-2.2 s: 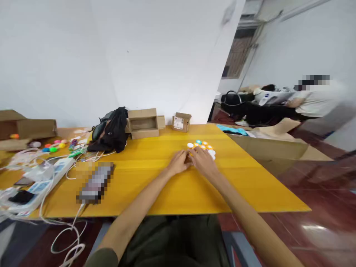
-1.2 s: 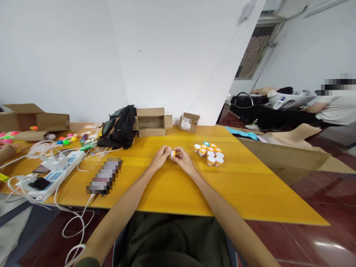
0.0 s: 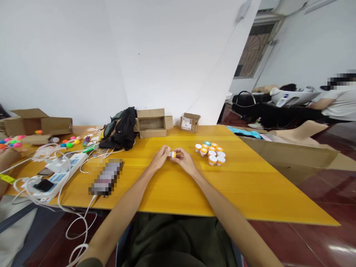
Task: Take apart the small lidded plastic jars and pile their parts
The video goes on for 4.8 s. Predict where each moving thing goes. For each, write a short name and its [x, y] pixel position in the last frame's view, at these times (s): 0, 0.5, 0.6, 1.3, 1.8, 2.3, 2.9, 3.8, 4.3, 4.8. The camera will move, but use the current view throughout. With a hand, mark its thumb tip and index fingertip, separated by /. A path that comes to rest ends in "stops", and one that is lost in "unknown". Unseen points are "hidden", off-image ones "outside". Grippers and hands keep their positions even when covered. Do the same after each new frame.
clear plastic jar cup: [169, 154] [169, 154] [169, 154] [160, 151] stops
orange jar collar: [174, 155] [174, 154] [174, 154] [175, 154] [175, 153] [174, 156] [173, 157] [170, 154] [166, 156] [160, 157]
white inner jar insert: hidden hidden hidden [172, 152] [173, 150] hidden hidden [167, 155] [164, 156] [158, 156]
left hand: [170, 148]/[170, 152] [171, 149]/[169, 156] [171, 149]/[169, 156] [161, 151]/[160, 151] [170, 151]/[172, 148] [175, 157]/[175, 154] [175, 160]/[176, 157] [175, 158]/[174, 155] [169, 159]/[169, 154] [165, 161]/[162, 156]
right hand: [171, 160]/[172, 154] [171, 159]/[173, 154] [171, 159]/[173, 154] [172, 157]/[175, 153] [172, 157]/[174, 152] [174, 155]/[175, 153] [175, 157]/[174, 159] [177, 153]/[177, 157] [176, 152]/[177, 154] [174, 155]/[177, 156]

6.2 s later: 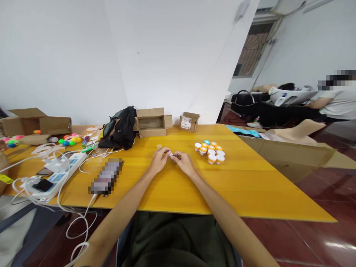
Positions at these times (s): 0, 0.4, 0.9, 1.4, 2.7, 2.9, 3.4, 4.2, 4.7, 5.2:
right hand: [170, 157]/[170, 159] [169, 155]/[172, 161] [169, 155]/[172, 163] [169, 155]/[171, 163] [170, 155]/[170, 160] [170, 155]/[172, 159] [171, 154]/[169, 157] [172, 152]/[173, 160] [173, 152]/[174, 160] [174, 150]/[173, 160]

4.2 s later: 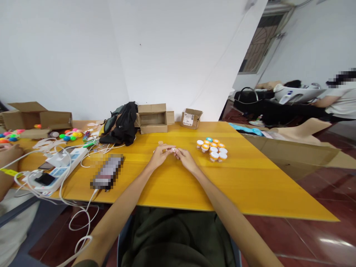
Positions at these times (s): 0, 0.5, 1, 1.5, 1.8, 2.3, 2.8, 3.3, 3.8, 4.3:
white jar lid: [174, 150] [174, 149] [175, 147] [175, 151] [174, 151] [170, 154] [168, 153] [167, 148] stops
left hand: [175, 150]/[177, 149] [175, 150]/[177, 147] [169, 150]/[173, 150] [171, 150]/[173, 149] [169, 151]/[172, 150] [165, 152]/[168, 152] [164, 150]/[167, 153] [161, 150]/[164, 152] [160, 153]/[162, 148] [165, 150]/[164, 149]
right hand: [174, 149]/[174, 157] [174, 148]/[175, 157] [175, 146]/[174, 156] [173, 150]/[174, 155] [173, 152]/[172, 155] [174, 156]/[170, 154] [170, 155]/[167, 156] [170, 150]/[167, 150] [167, 153]/[163, 150] [163, 156]/[162, 152]

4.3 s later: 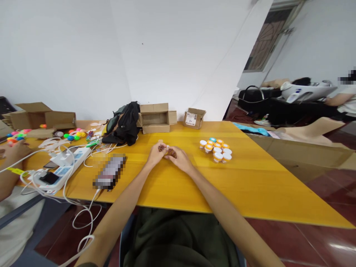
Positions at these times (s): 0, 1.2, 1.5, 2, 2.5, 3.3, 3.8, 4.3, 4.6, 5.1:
orange jar collar: [166, 151] [169, 151] [171, 151] [172, 152] [174, 151] [174, 152] stops
white inner jar insert: hidden [167, 149] [167, 148] [164, 148] [162, 150] hidden hidden hidden hidden [155, 149]
left hand: [167, 150]/[166, 149] [172, 150]/[170, 152] [170, 149]/[170, 149] [162, 148]/[166, 149] [162, 154]/[167, 150] [160, 152]/[164, 153] [161, 152]/[167, 149] [159, 151]/[165, 149] [160, 150]/[165, 146] [170, 153]/[173, 156]
right hand: [165, 157]/[164, 152] [164, 156]/[170, 153] [167, 156]/[168, 151] [169, 156]/[171, 151] [171, 154]/[173, 150] [171, 155]/[173, 151] [170, 156]/[172, 151] stops

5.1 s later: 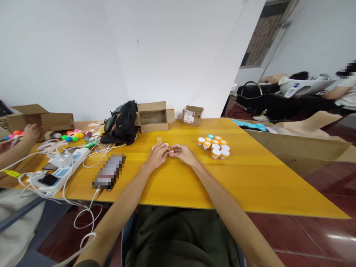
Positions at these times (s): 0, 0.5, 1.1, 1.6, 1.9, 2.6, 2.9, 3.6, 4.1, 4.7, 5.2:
left hand: [168, 152]/[172, 154] [168, 152]/[170, 153] [168, 151]/[168, 152] [162, 149]/[165, 149] [169, 149]/[172, 150] stops

